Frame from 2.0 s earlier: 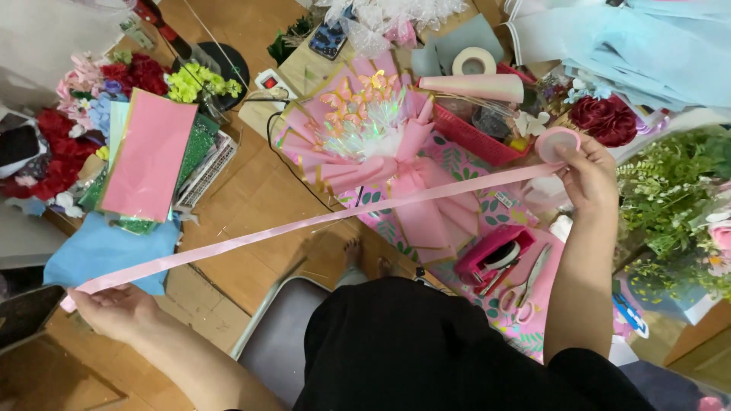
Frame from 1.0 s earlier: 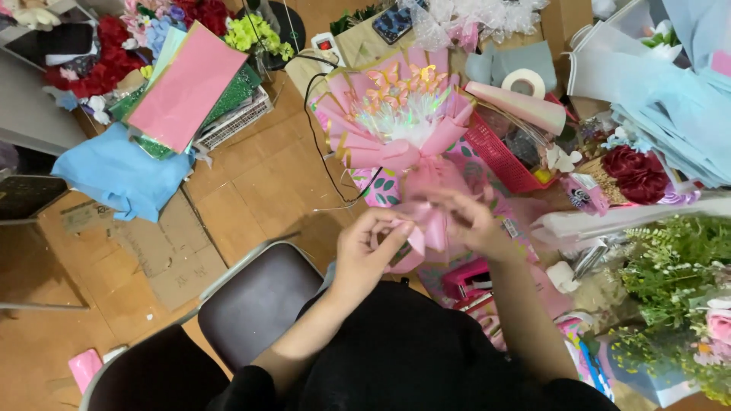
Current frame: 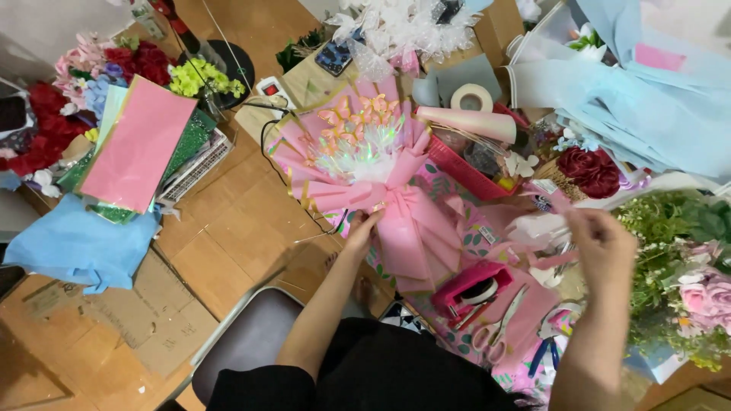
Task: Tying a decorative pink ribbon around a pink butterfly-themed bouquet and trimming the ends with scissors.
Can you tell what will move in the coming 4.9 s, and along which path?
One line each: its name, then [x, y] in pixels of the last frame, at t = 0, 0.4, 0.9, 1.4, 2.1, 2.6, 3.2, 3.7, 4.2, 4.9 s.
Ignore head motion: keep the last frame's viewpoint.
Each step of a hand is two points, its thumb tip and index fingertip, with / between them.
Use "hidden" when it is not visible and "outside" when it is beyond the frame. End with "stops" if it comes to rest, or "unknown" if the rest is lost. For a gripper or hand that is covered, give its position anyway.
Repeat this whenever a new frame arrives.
pink butterfly bouquet: [375, 177] [367, 184] [377, 178] [352, 187] [356, 193] stops
pink satin ribbon: [503, 217] [486, 212] [465, 206] [446, 200] [410, 183] [289, 217] [269, 216] [275, 215] [269, 217] [257, 212]
left hand: [383, 210]/[376, 206] [376, 238]/[362, 222] [376, 239]/[363, 219] [356, 221]/[350, 216] [294, 224]/[281, 213] [211, 236]/[199, 227] [191, 228]/[129, 237] [182, 218]/[173, 225] [154, 228]/[159, 230] [148, 221]/[156, 210]
right hand: [570, 220]/[567, 217] [434, 200]/[435, 195] [402, 200]/[407, 198] [511, 195]/[537, 207] [452, 175]/[457, 173] [471, 173]/[478, 163] [479, 192]/[477, 163] [475, 188]/[482, 188] [467, 159]/[467, 140] [503, 169]/[505, 152]

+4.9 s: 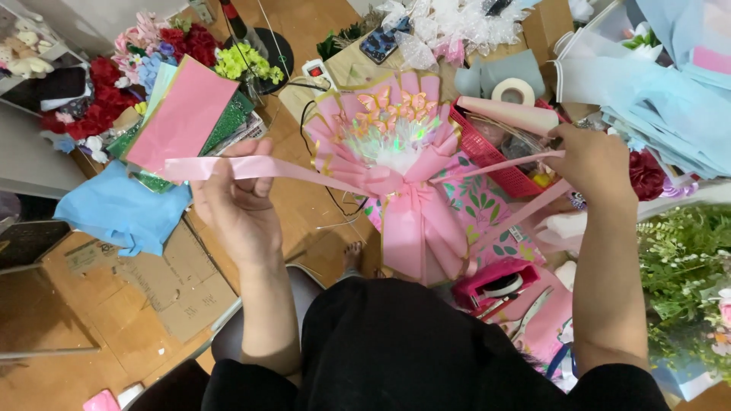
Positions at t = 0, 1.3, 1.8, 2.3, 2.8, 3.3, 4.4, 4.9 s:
pink satin ribbon: [308, 175] [477, 103] [467, 107] [506, 100] [538, 109] [555, 118] [484, 133] [540, 143]
left hand: [223, 163]/[228, 155] [472, 127]/[473, 99] [466, 102]/[469, 92] [496, 110]/[496, 99] [505, 136]/[508, 128] [486, 119]/[489, 110] [461, 78]/[455, 69] [559, 127]/[547, 133]
right hand: [549, 161]/[552, 144] [520, 165]/[525, 161] [562, 163]/[520, 153] [570, 79]/[575, 83] [618, 105]/[610, 82] [619, 144]/[617, 144] [556, 81]/[539, 88] [574, 134]/[589, 117]

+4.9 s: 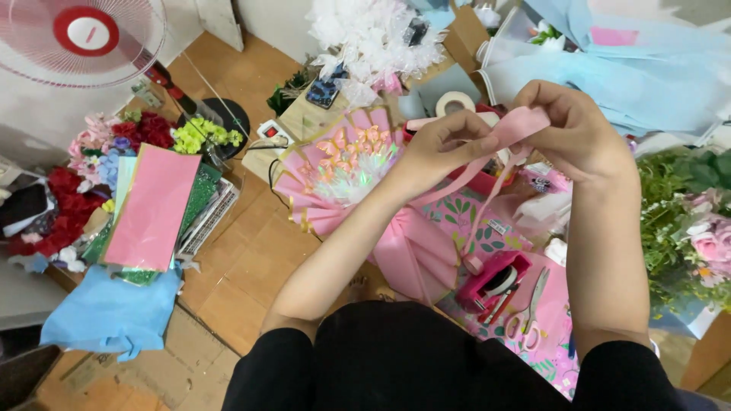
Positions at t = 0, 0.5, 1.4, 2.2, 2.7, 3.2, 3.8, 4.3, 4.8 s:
pink satin ribbon: [485, 154] [555, 140] [518, 219] [460, 296] [486, 284] [518, 153] [417, 120] [433, 159] [521, 172]
left hand: [495, 140]/[488, 146] [537, 148]/[527, 150] [402, 222]/[395, 216] [382, 227]/[393, 219] [392, 215]/[405, 217] [429, 211]/[435, 209] [434, 147]/[432, 145] [412, 166]/[416, 155] [411, 193]/[406, 188]
right hand: [512, 138]/[519, 121] [563, 146]/[569, 156] [624, 220]/[632, 213] [534, 369]/[534, 368] [593, 372]/[595, 362] [589, 165]/[594, 156] [449, 144]/[446, 131] [483, 168]/[480, 152] [640, 156]/[649, 141]

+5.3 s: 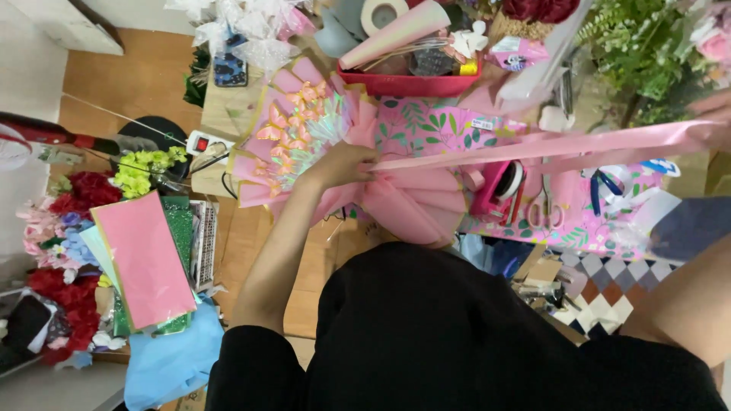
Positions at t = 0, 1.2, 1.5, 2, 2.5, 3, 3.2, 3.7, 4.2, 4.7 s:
pink satin ribbon: [525, 150] [512, 199] [554, 207] [579, 175] [487, 173] [492, 163] [493, 169] [485, 165] stops
pink-handled scissors: [545, 200] [545, 200] [545, 200] [545, 200] [549, 188] [611, 237] [606, 241] [613, 226] [603, 232] [600, 232]
left hand: [372, 178]/[361, 168] [368, 193]/[381, 168] [559, 216]/[554, 171] [570, 180]/[571, 177] [576, 167]/[583, 162] [583, 153]/[591, 137] [594, 157]/[601, 136] [589, 166]/[586, 139] [582, 172]/[589, 149] [584, 175]/[593, 149]
right hand: [693, 131]/[686, 108] [618, 240]/[621, 220] [598, 219]/[594, 175] [619, 155]/[626, 133] [527, 210]/[545, 216] [639, 274]/[587, 251] [609, 259]/[585, 261] [624, 256]/[604, 258] [627, 272]/[583, 256] [620, 267]/[582, 254]

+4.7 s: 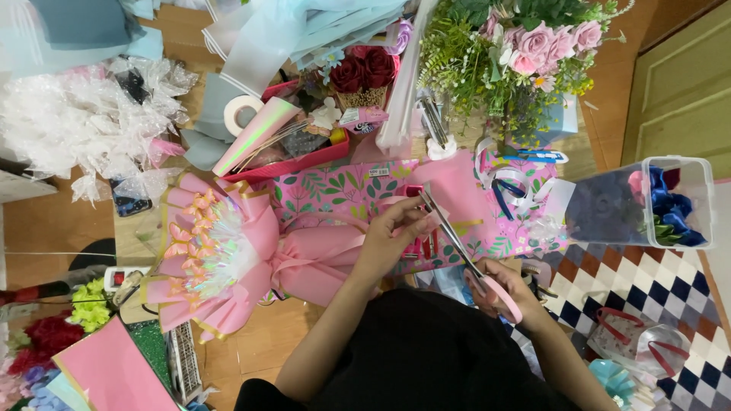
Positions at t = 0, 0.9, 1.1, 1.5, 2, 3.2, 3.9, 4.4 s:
pink satin ribbon: [343, 245] [343, 247] [395, 202] [315, 240] [271, 273] [127, 258] [264, 206] [297, 181]
pink-handled scissors: [471, 263] [470, 252] [479, 229] [460, 214] [453, 219] stops
left hand: [427, 224]/[428, 197] [420, 213]/[422, 193] [399, 201]/[398, 184] [302, 209]/[297, 195] [234, 272]/[225, 263] outside [281, 389]/[278, 390] [309, 281]/[307, 276]
right hand: [489, 296]/[469, 284] [479, 279]/[477, 278] [473, 244]/[479, 245] [457, 230]/[473, 228] [406, 238]/[404, 232] [227, 193]/[234, 199] [250, 115]/[250, 132] [278, 137]/[276, 147]

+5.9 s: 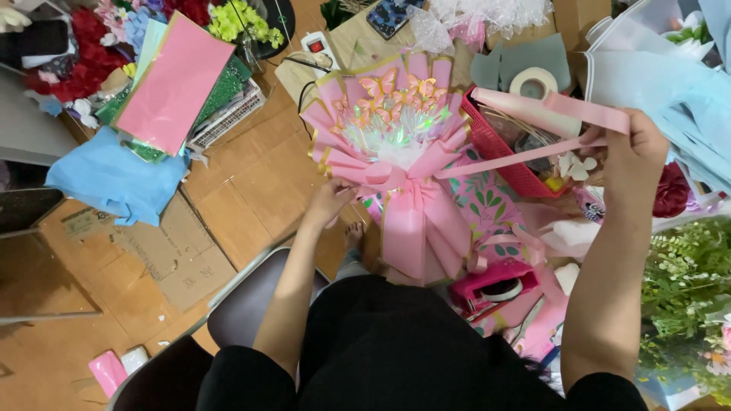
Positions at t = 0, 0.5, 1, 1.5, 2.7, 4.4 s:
pink satin ribbon: [503, 160] [506, 140] [517, 171] [508, 151] [463, 74] hidden
left hand: [356, 189]/[354, 191] [341, 197]/[330, 188] [319, 101]/[320, 119] outside/[254, 12] outside unknown
right hand: [610, 119]/[593, 129] [598, 116]/[599, 89] [710, 67]/[672, 77] [706, 45]/[638, 57] [561, 33]/[557, 24] unknown

